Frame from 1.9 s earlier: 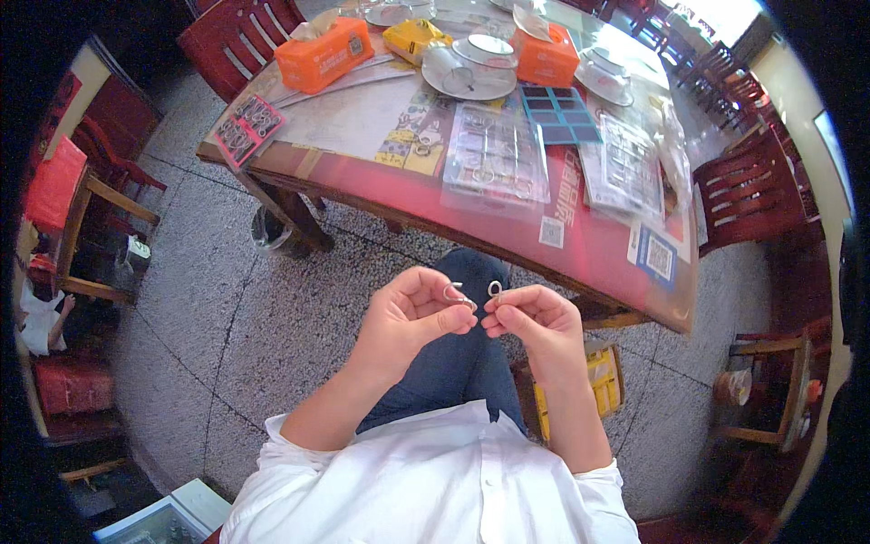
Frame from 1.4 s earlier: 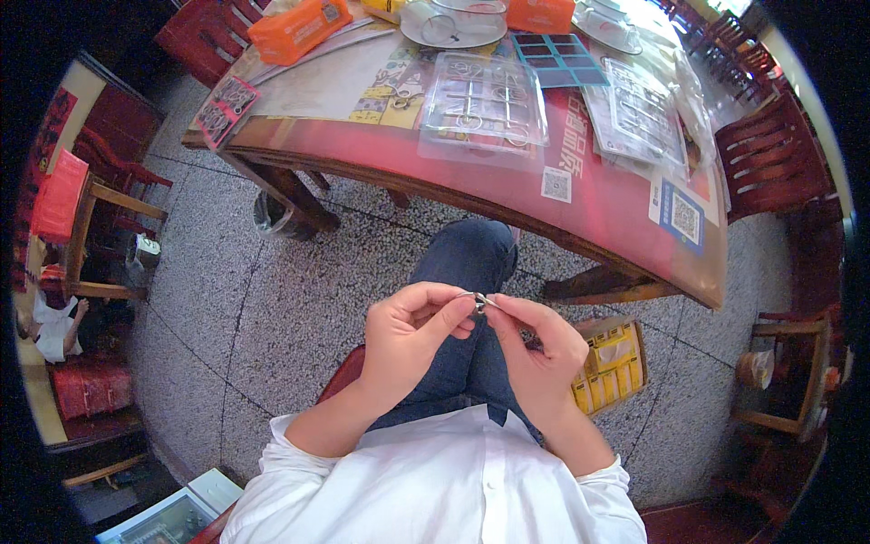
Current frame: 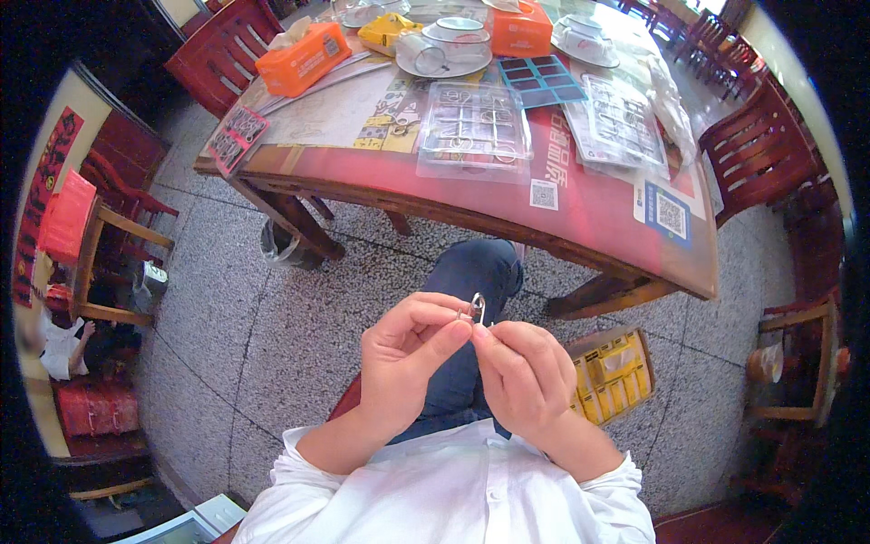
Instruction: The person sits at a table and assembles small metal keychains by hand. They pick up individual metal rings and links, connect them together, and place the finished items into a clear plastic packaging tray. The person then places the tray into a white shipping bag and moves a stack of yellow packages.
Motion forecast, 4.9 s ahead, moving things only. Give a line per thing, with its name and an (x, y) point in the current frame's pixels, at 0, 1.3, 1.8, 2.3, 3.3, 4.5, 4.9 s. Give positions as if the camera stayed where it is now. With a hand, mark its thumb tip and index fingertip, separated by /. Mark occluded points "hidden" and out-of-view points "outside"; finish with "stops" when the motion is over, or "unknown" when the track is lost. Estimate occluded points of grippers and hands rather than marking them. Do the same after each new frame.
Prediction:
silver looped wire puzzle piece: (473, 310) (483, 314) (486, 298) (484, 280) (478, 278) (467, 279) (473, 275)
silver looped wire puzzle piece: (480, 309) (522, 313) (498, 294) (496, 284) (495, 286) (484, 279) (485, 270)
left hand: (461, 332)/(461, 321) (456, 294)/(457, 301) (483, 334)/(472, 318) (469, 324)/(472, 304) (468, 304)/(454, 295) (457, 314)/(443, 299) (446, 289)/(450, 285)
right hand: (487, 344)/(485, 328) (524, 342)/(541, 334) (503, 321)/(522, 305) (531, 290)/(527, 281) (525, 292)/(532, 284) (491, 314)/(517, 296) (505, 290)/(521, 274)

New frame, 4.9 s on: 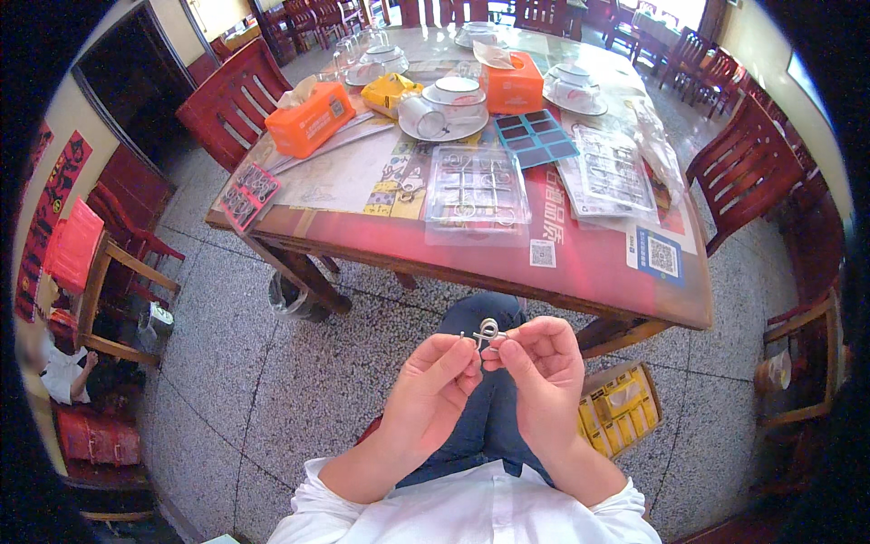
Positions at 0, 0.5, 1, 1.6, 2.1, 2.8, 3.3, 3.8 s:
silver looped wire puzzle piece: (481, 336) (479, 335) (476, 338) (480, 348) (480, 349) (480, 361) (479, 351) (485, 351)
silver looped wire puzzle piece: (492, 330) (490, 340) (485, 345) (490, 351) (488, 349) (492, 360) (491, 352) (494, 351)
left hand: (458, 349)/(461, 345) (466, 347)/(473, 349) (460, 345)/(469, 351) (481, 365)/(468, 368) (476, 366)/(462, 368) (474, 376)/(465, 372) (476, 371)/(465, 362) (484, 382)/(479, 366)
right hand: (510, 348)/(524, 332) (504, 352)/(518, 338) (493, 363)/(508, 349) (504, 364)/(517, 340) (499, 367)/(513, 348) (496, 379)/(500, 377) (502, 380)/(497, 368) (493, 380)/(508, 378)

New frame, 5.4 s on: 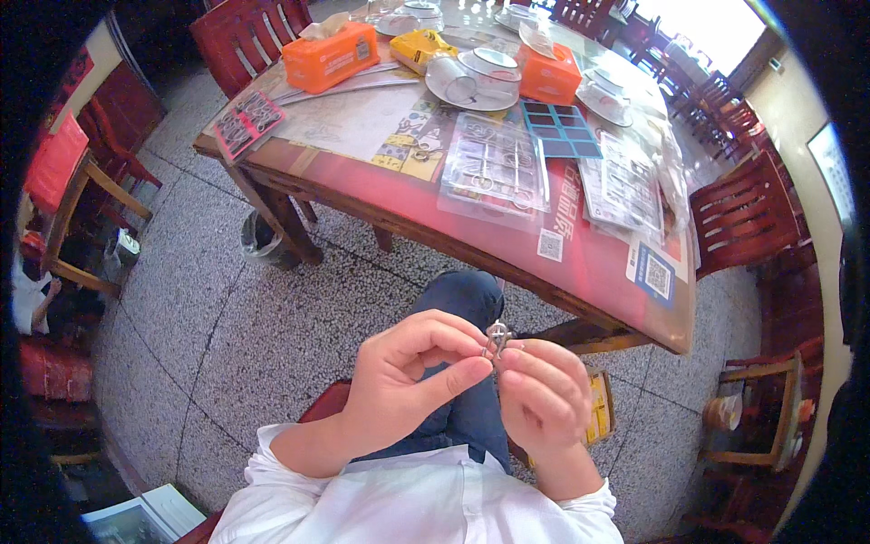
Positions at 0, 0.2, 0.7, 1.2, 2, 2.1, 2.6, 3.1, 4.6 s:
silver looped wire puzzle piece: (493, 339) (493, 341) (499, 342) (497, 344) (488, 375) (489, 389) (498, 363) (496, 341) (491, 331)
silver looped wire puzzle piece: (502, 337) (503, 341) (511, 344) (508, 341) (496, 383) (497, 396) (501, 365) (503, 344) (505, 338)
left hand: (477, 369)/(482, 357) (472, 370)/(478, 356) (466, 346)/(481, 342) (463, 337)/(473, 345) (488, 382)/(461, 383) (485, 392)/(461, 392) (477, 376)/(486, 378) (482, 364)/(484, 356) (485, 363)/(483, 352)
right hand: (497, 377)/(508, 373) (495, 389)/(501, 380) (503, 392)/(513, 393) (511, 372)/(547, 365) (499, 392)/(507, 387) (500, 404)/(512, 400) (501, 383)/(526, 368) (499, 373)/(524, 360) (499, 365)/(542, 359)

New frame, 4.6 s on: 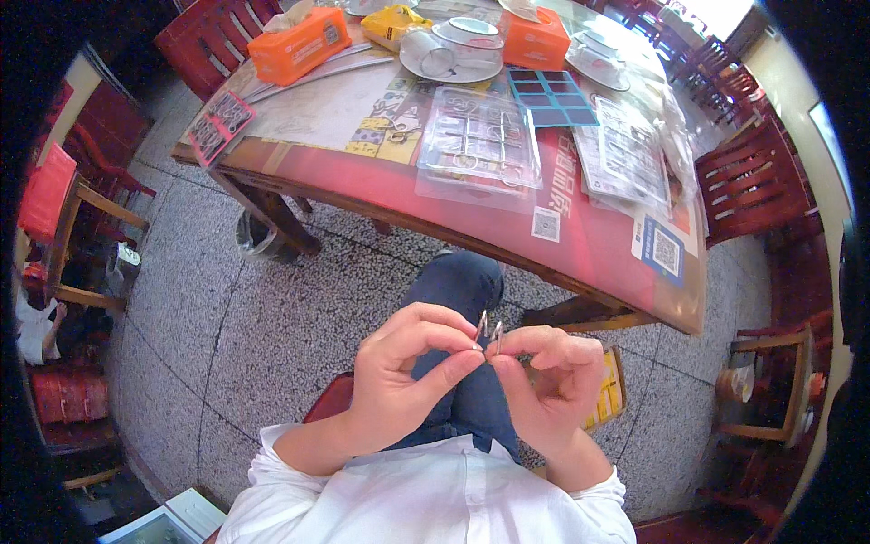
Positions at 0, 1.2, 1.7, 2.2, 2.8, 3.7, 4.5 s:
silver looped wire puzzle piece: (481, 328) (477, 318) (475, 325) (486, 333) (481, 332) (476, 401) (482, 314)
silver looped wire puzzle piece: (496, 336) (502, 320) (485, 333) (496, 334) (491, 329) (487, 401) (497, 323)
left hand: (476, 363)/(473, 352) (463, 349)/(466, 339) (472, 352)/(468, 338) (475, 368)/(470, 353) (465, 363)/(466, 351) (476, 388)/(456, 398) (480, 348)/(484, 336)
right hand: (491, 365)/(537, 358) (519, 342)/(509, 306) (491, 365)/(522, 348) (490, 358)/(523, 348) (487, 349)/(503, 347) (499, 414)/(506, 407) (495, 348)/(519, 336)

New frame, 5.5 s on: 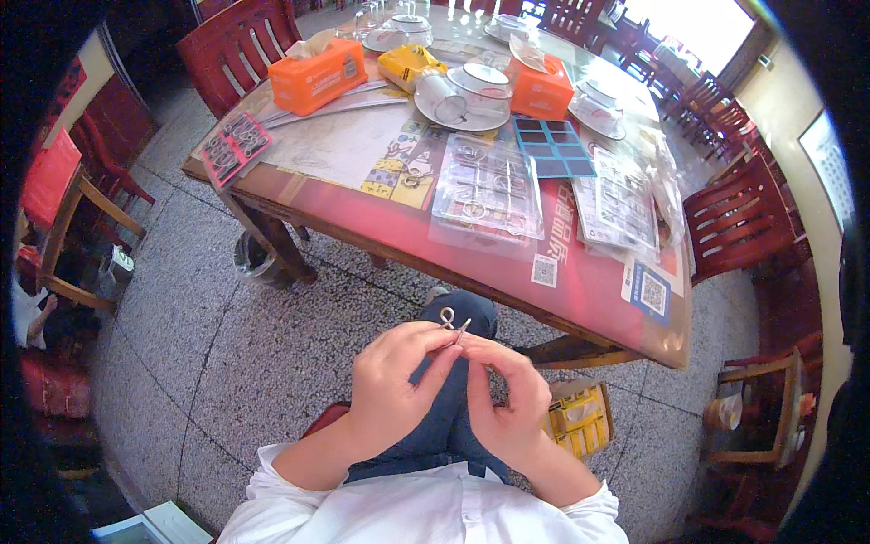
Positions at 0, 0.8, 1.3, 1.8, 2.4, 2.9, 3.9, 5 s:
silver looped wire puzzle piece: (447, 320) (464, 344) (461, 337) (464, 356) (466, 354) (447, 338) (477, 350) (488, 376)
silver looped wire puzzle piece: (464, 329) (471, 345) (470, 345) (476, 362) (474, 377) (486, 370) (480, 362) (480, 333)
left hand: (450, 349)/(448, 336) (444, 349)/(456, 356) (447, 348)/(455, 356) (450, 362)/(456, 363) (445, 360)/(460, 367) (434, 354)/(451, 356) (455, 354)/(467, 375) (470, 382)/(478, 411)
right hand: (474, 361)/(476, 348) (479, 359)/(471, 348) (476, 360)/(468, 345) (471, 371)/(471, 359) (468, 379)/(480, 366) (480, 369)/(487, 362) (483, 367)/(499, 360) (495, 345)/(494, 335)

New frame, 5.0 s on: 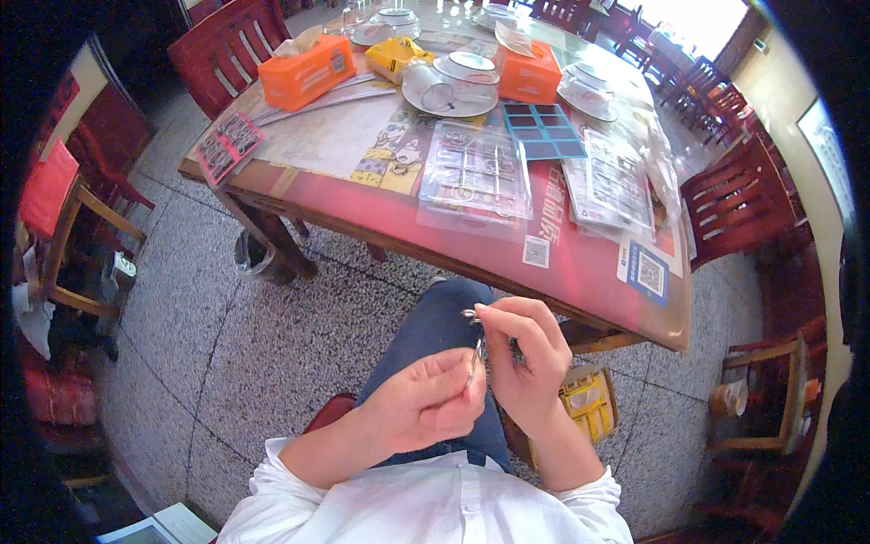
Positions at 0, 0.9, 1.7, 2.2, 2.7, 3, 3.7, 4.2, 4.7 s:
silver looped wire puzzle piece: (477, 356) (462, 324) (466, 335) (467, 345) (452, 335) (449, 334) (445, 331) (449, 334) (445, 340)
silver looped wire puzzle piece: (470, 314) (487, 315) (473, 325) (468, 337) (456, 332) (455, 329) (455, 329) (461, 327) (451, 339)
left hand: (460, 362)/(468, 392) (454, 332)/(458, 351) (449, 343)/(461, 376) (460, 356)/(471, 382) (459, 353)/(453, 356) (455, 342)/(443, 315) (455, 346)/(451, 321) (456, 345)/(450, 326) (452, 353)/(446, 334)
right hand: (487, 326)/(485, 315) (489, 343)/(505, 324) (480, 341)/(497, 331) (466, 351)/(481, 345) (465, 346)/(473, 327) (464, 349)/(481, 322) (467, 340)/(483, 313) (470, 337)/(482, 316) (468, 348)/(462, 331)

